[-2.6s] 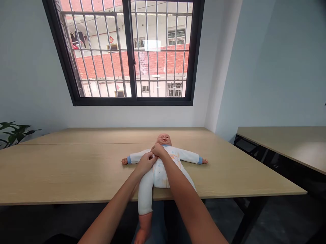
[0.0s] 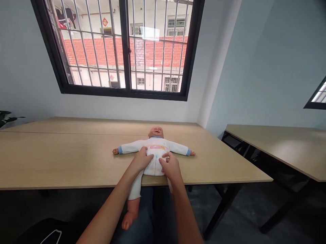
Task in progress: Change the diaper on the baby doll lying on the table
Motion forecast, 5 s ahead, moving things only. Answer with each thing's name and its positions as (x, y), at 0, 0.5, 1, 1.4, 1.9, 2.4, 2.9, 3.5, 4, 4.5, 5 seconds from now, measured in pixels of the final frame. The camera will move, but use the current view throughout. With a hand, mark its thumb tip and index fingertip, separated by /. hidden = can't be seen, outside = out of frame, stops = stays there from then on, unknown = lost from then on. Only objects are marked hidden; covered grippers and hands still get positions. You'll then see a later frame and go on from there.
left hand: (153, 155)/(150, 149) (151, 154)/(149, 148) (150, 160)/(147, 152) (149, 169)/(149, 156) (146, 169)/(150, 155) (146, 168)/(150, 156) (141, 174)/(141, 165) (142, 177)/(144, 168) (144, 156)/(147, 153) (139, 155)/(141, 156) (151, 148)/(146, 154)
right hand: (161, 159)/(163, 157) (165, 156)/(168, 154) (169, 163)/(170, 161) (161, 169)/(164, 164) (160, 166)/(165, 160) (162, 167)/(165, 163) (177, 168)/(178, 171) (179, 171)/(179, 175) (178, 171)/(178, 176) (177, 171)/(177, 175) (161, 148)/(165, 153)

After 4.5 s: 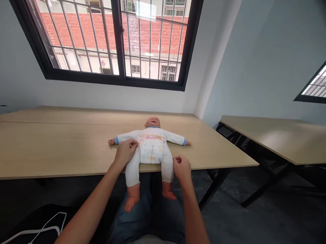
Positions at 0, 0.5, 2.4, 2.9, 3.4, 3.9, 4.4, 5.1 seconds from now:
white diaper with pastel print: (151, 149) (152, 150) (151, 173) (150, 175) (151, 176) (151, 176) (151, 195) (146, 205)
left hand: (137, 144)/(138, 145) (149, 138)/(144, 143) (149, 204)/(157, 205) (150, 205)/(154, 209) (153, 157)/(155, 149) (152, 151)/(154, 152) (151, 145)/(151, 148) (137, 161)/(132, 158)
right hand: (174, 158)/(174, 162) (158, 137)/(162, 142) (174, 149)/(173, 154) (155, 177)/(156, 167) (157, 179)/(165, 166) (160, 180)/(164, 169) (159, 225)/(153, 201) (151, 204)/(148, 198)

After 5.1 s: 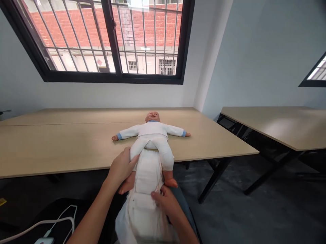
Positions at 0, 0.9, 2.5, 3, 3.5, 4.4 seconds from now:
white diaper with pastel print: (146, 192) (146, 208) (147, 204) (147, 204) (147, 204) (156, 208)
left hand: (138, 155)/(133, 152) (136, 159)/(133, 150) (130, 177)/(130, 172) (133, 177)/(132, 172) unknown
right hand: (153, 193)/(150, 188) (158, 208)/(154, 196) (160, 177)/(162, 179) (160, 173)/(163, 176) (159, 170)/(159, 175) (178, 178)/(178, 184)

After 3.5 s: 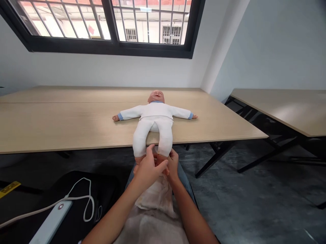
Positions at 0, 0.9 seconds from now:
white diaper with pastel print: (156, 189) (161, 183)
right hand: (164, 150)/(163, 154) (181, 157)/(180, 163)

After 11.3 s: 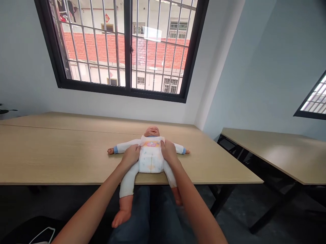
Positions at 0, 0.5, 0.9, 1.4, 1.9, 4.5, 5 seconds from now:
left hand: (141, 145)/(141, 151) (149, 148)/(151, 148) (159, 154)/(159, 152) (159, 152)/(160, 150) (164, 153)/(170, 149) (168, 157)/(167, 148) (166, 159)/(168, 147)
right hand: (162, 141)/(161, 145) (159, 144)/(161, 147) (174, 148)/(172, 153) (169, 152)/(169, 153) (170, 152)/(171, 154) unknown

